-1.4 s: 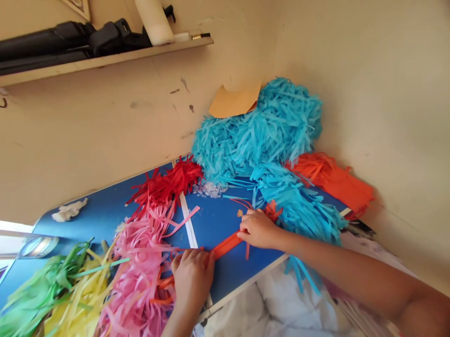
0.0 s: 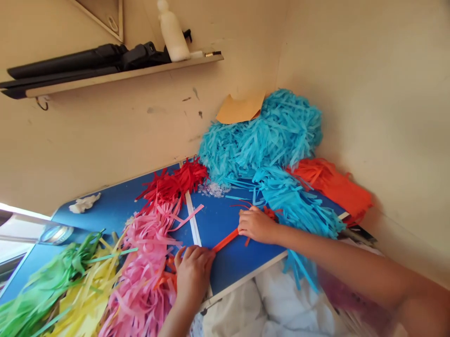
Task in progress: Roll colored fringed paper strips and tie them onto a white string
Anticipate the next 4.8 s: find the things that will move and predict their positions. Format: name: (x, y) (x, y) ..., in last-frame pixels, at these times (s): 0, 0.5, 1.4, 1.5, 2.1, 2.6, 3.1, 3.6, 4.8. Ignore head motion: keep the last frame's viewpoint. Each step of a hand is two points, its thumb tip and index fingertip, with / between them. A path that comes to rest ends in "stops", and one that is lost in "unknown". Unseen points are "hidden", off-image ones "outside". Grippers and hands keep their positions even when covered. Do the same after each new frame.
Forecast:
orange fringed paper strip: (225, 242) (224, 242) (224, 243) (226, 244) (229, 244) (225, 248) (223, 248) (243, 302) (223, 297)
left hand: (211, 252)/(217, 255) (211, 248)/(211, 255) (216, 248)/(224, 246) (215, 251)/(223, 245) (214, 250)/(213, 256) (219, 251)/(228, 247) (217, 253)/(225, 252) (232, 304)/(238, 296) (217, 290)/(224, 290)
right hand: (237, 232)/(240, 233) (238, 226)/(242, 228) (229, 238)/(234, 240) (232, 237)/(236, 240) (243, 231)/(246, 234) (236, 238)/(236, 240) (228, 248)/(229, 250) (242, 307)/(248, 306) (229, 219)/(229, 222)

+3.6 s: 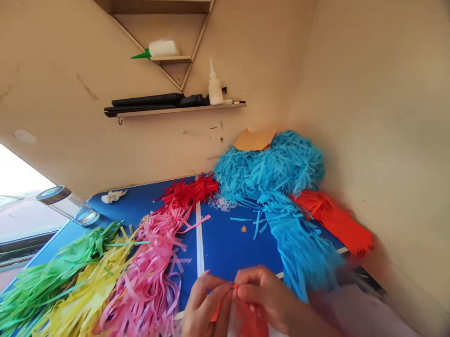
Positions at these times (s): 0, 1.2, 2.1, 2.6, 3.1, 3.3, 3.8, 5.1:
orange fringed paper strip: (236, 292) (218, 293) (245, 291) outside outside (235, 332) (237, 334) (245, 326)
left hand: (226, 294)/(232, 288) (215, 283)/(219, 290) (240, 294)/(246, 298) (237, 295)/(239, 302) (237, 292)/(240, 301) (235, 295)/(239, 305) (238, 301)/(242, 313) (244, 314)/(247, 317)
right hand: (235, 290)/(239, 298) (232, 230)/(232, 233) (249, 290)/(246, 287) (244, 294)/(240, 291) (246, 294)/(241, 284) (244, 292)/(245, 286) (246, 301)/(245, 298) (249, 305)/(248, 305)

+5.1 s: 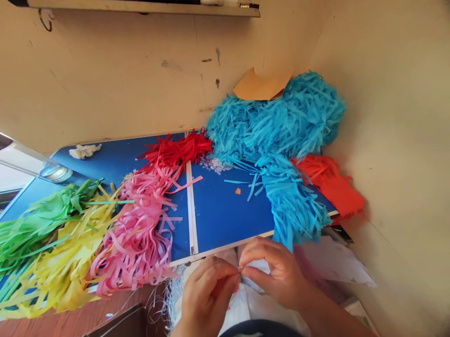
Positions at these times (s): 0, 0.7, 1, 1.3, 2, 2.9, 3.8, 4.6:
orange fringed paper strip: (236, 286) (230, 291) (228, 289) (226, 284) (239, 290) (242, 292) (236, 297) (239, 278)
left hand: (234, 274)/(237, 277) (234, 270)/(232, 277) (232, 274)/(235, 276) (233, 273)/(235, 278) (234, 281)/(241, 283) (237, 285)/(242, 289) (235, 271)/(232, 268) (234, 260)/(230, 251)
right hand: (241, 267)/(240, 268) (241, 274)/(240, 275) (240, 271)/(240, 273) (242, 270)/(242, 274) (245, 276)/(245, 281) (247, 283)/(245, 285) (244, 269)/(236, 256) (239, 258)/(236, 262)

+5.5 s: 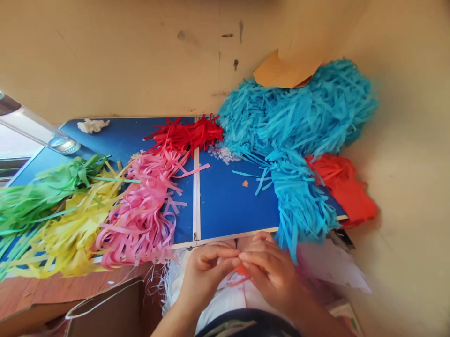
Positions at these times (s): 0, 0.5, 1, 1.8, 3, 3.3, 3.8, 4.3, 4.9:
orange fringed paper strip: (241, 271) (247, 285) (247, 282) (248, 264) (230, 279) (227, 284) (232, 276) (208, 281) (211, 307)
left hand: (240, 260)/(239, 256) (240, 261)/(247, 256) (239, 259)/(243, 261) (231, 255)/(237, 256) (237, 250)/(234, 257) (236, 249)/(235, 258) (238, 259)/(243, 261) (204, 267)/(197, 267) (206, 279)/(206, 281)
right hand: (248, 258)/(241, 261) (242, 258)/(242, 259) (244, 260)/(243, 263) (244, 254)/(237, 253) (241, 248)/(236, 252) (242, 250)/(236, 253) (244, 249)/(239, 255) (264, 278)/(263, 275) (264, 269)/(263, 277)

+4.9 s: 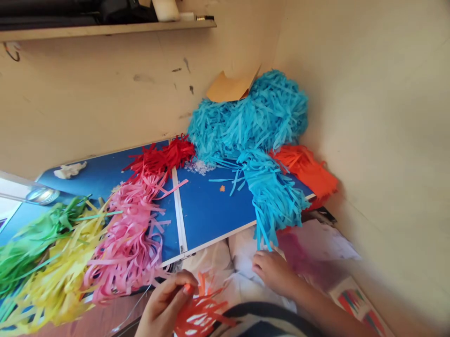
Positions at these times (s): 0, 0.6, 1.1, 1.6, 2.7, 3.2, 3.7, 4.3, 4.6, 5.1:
orange fringed paper strip: (197, 307) (219, 277) (220, 282) (228, 298) (237, 308) hidden hidden hidden hidden hidden
white string: hidden (303, 247) (276, 241) (233, 272) (226, 272) (288, 246) hidden hidden hidden hidden
left hand: (188, 283)/(192, 286) (227, 260)/(221, 277) (234, 273)/(235, 267) (226, 265)/(229, 271) (237, 276)/(238, 287) unknown
right hand: (255, 264)/(256, 272) (392, 225)/(378, 232) (311, 240)/(304, 247) (237, 274)/(244, 290) (235, 271)/(229, 260) (332, 207)/(333, 228) (296, 188)/(293, 189) (280, 152)/(274, 150) (288, 162)/(286, 162) (271, 190)/(271, 187)

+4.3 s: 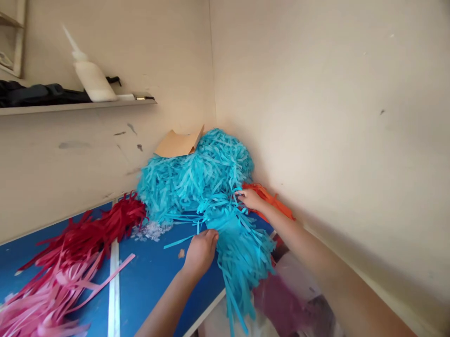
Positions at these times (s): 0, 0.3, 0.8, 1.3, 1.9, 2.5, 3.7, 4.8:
blue fringed paper strip: (232, 229) (232, 229) (232, 229) (239, 234) (233, 227) (231, 227) (218, 232) outside
left hand: (216, 237)/(219, 237) (216, 232)/(218, 232) (225, 230)/(224, 232) (233, 231)/(230, 234) (220, 225)/(220, 228) (221, 219)/(215, 221) (208, 228)/(202, 228) outside
right hand: (239, 196)/(234, 195) (248, 207)/(246, 207) (238, 243)/(238, 239) (244, 238)/(246, 240) (232, 222)/(230, 220) (227, 228)/(226, 229) (227, 229)/(224, 229) unknown

